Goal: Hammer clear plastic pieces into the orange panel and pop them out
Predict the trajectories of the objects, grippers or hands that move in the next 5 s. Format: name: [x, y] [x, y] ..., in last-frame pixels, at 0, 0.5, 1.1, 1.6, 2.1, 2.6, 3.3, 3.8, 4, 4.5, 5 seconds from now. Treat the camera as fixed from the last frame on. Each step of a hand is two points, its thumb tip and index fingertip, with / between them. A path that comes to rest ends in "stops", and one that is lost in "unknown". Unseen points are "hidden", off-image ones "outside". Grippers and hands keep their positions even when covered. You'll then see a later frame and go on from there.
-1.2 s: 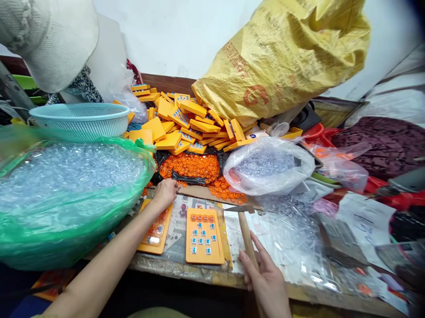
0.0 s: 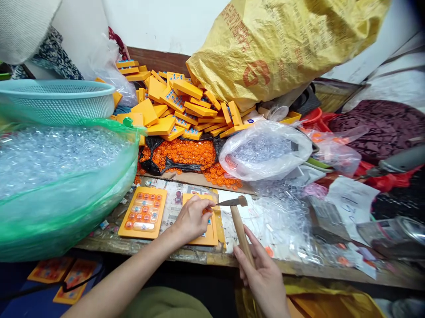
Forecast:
wooden-handled hammer: [242, 236] [235, 235] [235, 233] [236, 230] [232, 231] [235, 225] [235, 233] [234, 236] [220, 238] [243, 230] [244, 229]
left hand: [209, 213]/[216, 209] [208, 208]/[214, 197] [209, 205]/[214, 183] [208, 208]/[209, 179] [207, 209]/[206, 180] [188, 171]/[187, 167] [199, 217]/[204, 203] [199, 216]/[201, 201] [198, 217]/[202, 201] [176, 172]/[179, 171] [186, 175]/[188, 173]
right hand: [236, 244]/[242, 226] [234, 250]/[233, 229] [233, 246]/[232, 226] [234, 243]/[233, 222] [233, 244]/[230, 224] [224, 224]/[236, 210] [232, 247]/[234, 226] [233, 253]/[232, 230] [226, 255]/[221, 233] [235, 234]/[246, 218] [234, 233]/[245, 218]

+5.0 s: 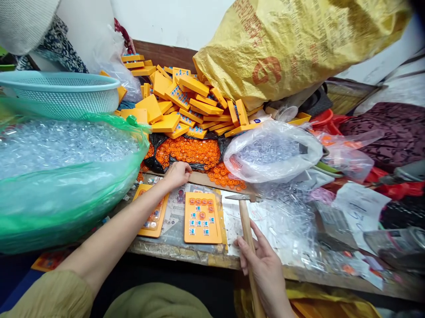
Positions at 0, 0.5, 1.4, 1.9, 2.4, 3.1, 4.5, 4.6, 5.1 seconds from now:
wooden-handled hammer: [247, 231] [247, 232] [218, 244] [216, 244] [219, 246] [218, 249] [224, 239] [226, 237] [218, 247]
left hand: [189, 174]/[191, 172] [196, 178]/[198, 181] [192, 224]/[197, 203] [192, 225]/[195, 204] [190, 225]/[193, 202] [193, 227]/[198, 202] [201, 261]/[213, 242] [195, 239]/[198, 218] [190, 224]/[194, 205]
right hand: [237, 236]/[248, 220] [237, 235]/[248, 219] [227, 267]/[221, 238] [225, 270]/[219, 242] [226, 271]/[218, 242] [221, 273]/[217, 246] [209, 250]/[213, 234] [219, 250]/[222, 227] [224, 270]/[217, 241]

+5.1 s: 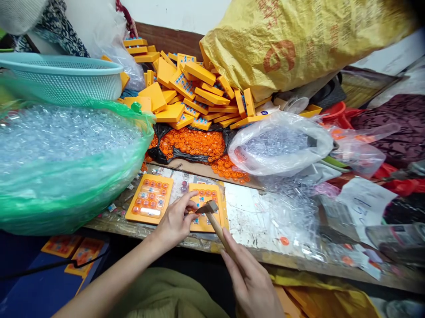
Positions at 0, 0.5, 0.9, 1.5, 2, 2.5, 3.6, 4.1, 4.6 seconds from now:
wooden-handled hammer: [222, 235] [227, 233] [224, 233] [249, 221] [247, 221] [236, 236] [243, 226] [243, 227] [236, 239]
left hand: [193, 213]/[198, 195] [193, 212]/[198, 194] [193, 213]/[198, 195] [194, 153]/[200, 152] [201, 171]/[202, 168] [201, 213]/[208, 192] [200, 179]/[205, 180] [201, 176]/[207, 172] [211, 216]/[214, 190]
right hand: [227, 256]/[220, 229] [233, 257]/[230, 229] [230, 255]/[224, 228] [240, 221]/[251, 210] [240, 221]/[250, 209] [237, 256]/[236, 230] [235, 228]/[244, 214] [235, 231]/[245, 216] [240, 262]/[242, 238]

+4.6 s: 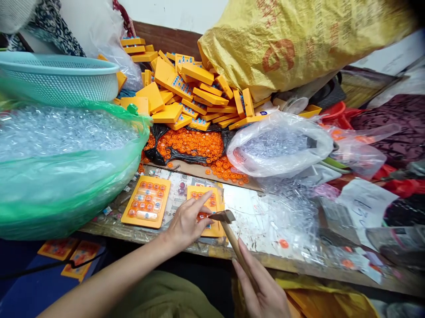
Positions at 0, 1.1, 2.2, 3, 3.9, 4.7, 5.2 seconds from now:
wooden-handled hammer: [234, 243] [253, 230] [237, 245] [241, 235] [251, 243] stops
orange plastic button panel: [205, 211] [205, 211] [205, 211] [205, 211] [207, 211] [202, 222] [204, 223]
right hand: [239, 267]/[240, 242] [243, 233]/[254, 218] [235, 265]/[236, 241] [237, 252]/[240, 230] [259, 208]/[252, 203] [215, 214]/[200, 211] [208, 211]/[218, 194]

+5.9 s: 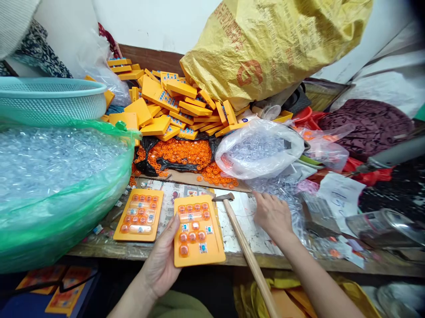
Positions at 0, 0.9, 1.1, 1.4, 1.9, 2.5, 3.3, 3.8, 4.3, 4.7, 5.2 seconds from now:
orange plastic button panel: [197, 231] [189, 221] [190, 220] [191, 222] [193, 225] [193, 226] [194, 229] [193, 225] [185, 241] [191, 230] [192, 226]
left hand: [181, 215]/[187, 208] [202, 242]/[175, 201] [200, 239]/[172, 203] [200, 234]/[174, 205] [198, 238]/[179, 207] [199, 240]/[180, 208] [198, 245]/[177, 213] [199, 240]/[180, 207] [197, 241]/[184, 208] [195, 241]/[185, 209] [175, 219]/[179, 204]
right hand: [260, 206]/[250, 197] [206, 238]/[205, 241] [203, 238]/[215, 236] [217, 197]/[223, 194] [237, 150]/[234, 146] [209, 229]/[208, 218] [203, 229]/[216, 227] [201, 176]/[206, 169] [73, 164]/[80, 169] [60, 156]/[70, 149] [193, 227]/[190, 223]

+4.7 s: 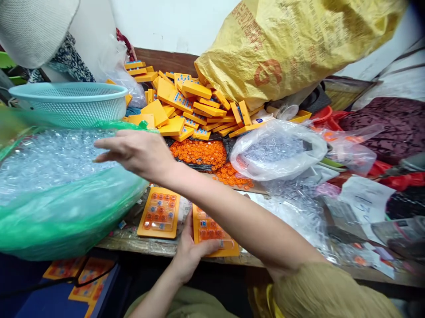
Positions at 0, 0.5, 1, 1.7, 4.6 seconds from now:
left hand: [220, 240]/[205, 209] [199, 218]/[198, 203] [197, 221]/[193, 206] [198, 221]/[192, 206] unknown
right hand: [102, 156]/[107, 150] [217, 226]/[214, 222] [210, 226]/[219, 216] [207, 223]/[227, 204] [179, 203]/[179, 197]

